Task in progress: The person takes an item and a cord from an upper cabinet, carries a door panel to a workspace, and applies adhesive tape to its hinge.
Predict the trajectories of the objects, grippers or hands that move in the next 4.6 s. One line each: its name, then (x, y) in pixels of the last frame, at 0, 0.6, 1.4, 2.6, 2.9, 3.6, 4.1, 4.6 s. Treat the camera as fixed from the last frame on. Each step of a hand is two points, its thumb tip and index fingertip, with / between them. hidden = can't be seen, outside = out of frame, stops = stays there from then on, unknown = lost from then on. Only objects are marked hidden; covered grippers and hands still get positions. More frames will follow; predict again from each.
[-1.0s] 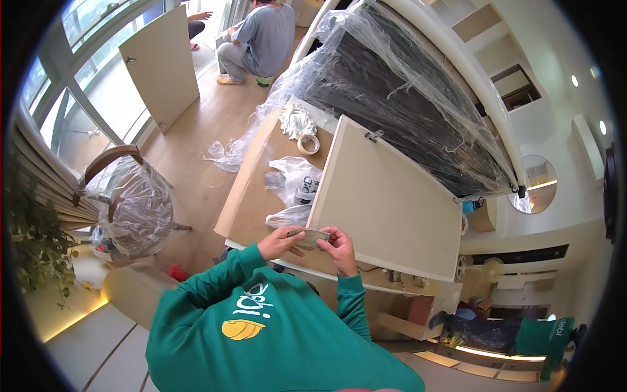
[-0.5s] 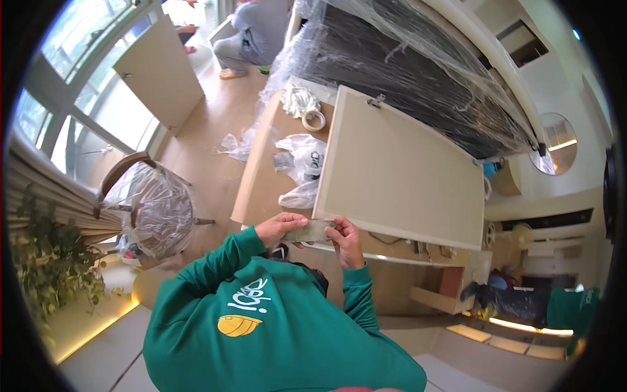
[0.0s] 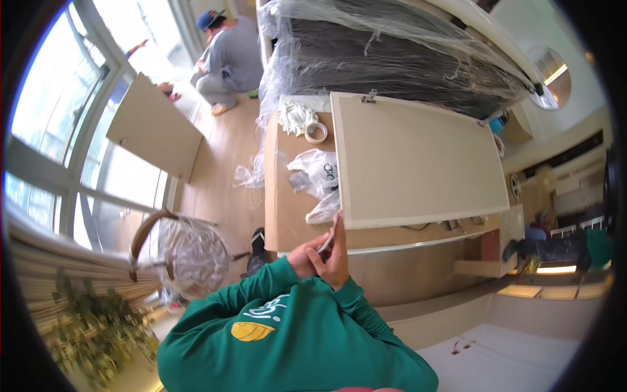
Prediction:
small grey sandpaper piece: (326, 244) (272, 230) hidden hidden hidden hidden hidden hidden
left hand: (325, 235)/(337, 244) (300, 238)/(310, 248) (310, 106)/(317, 110) (351, 107)/(351, 116) (349, 111)/(349, 120) (351, 115)/(350, 124) (350, 112)/(351, 121) (330, 118)/(346, 107)
right hand: (309, 251)/(341, 217) (281, 237)/(307, 219) (319, 233)/(344, 224) (326, 158)/(344, 151) (325, 140)/(345, 136) (327, 167)/(349, 164) (328, 165)/(348, 155) (275, 276)/(285, 292)

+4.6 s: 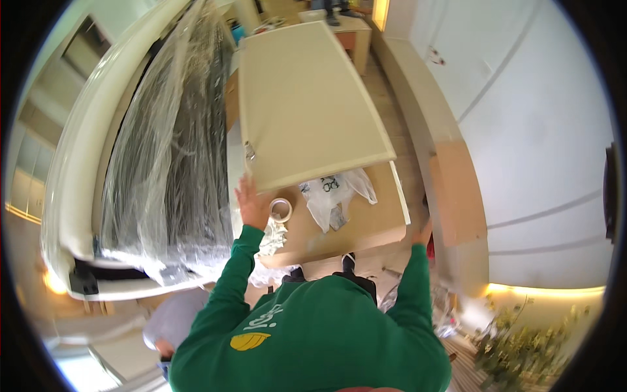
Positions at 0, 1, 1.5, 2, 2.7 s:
small grey sandpaper piece: hidden (418, 230) (369, 223) (398, 217) (398, 217)
left hand: (268, 195)/(255, 178) (353, 262)/(350, 253) (343, 244)/(336, 241) (385, 227)/(386, 225) (375, 247)/(366, 251)
right hand: (418, 228)/(430, 215) (422, 233)/(422, 223) (380, 214)/(376, 207) (425, 194)/(421, 194) (434, 173)/(429, 174)

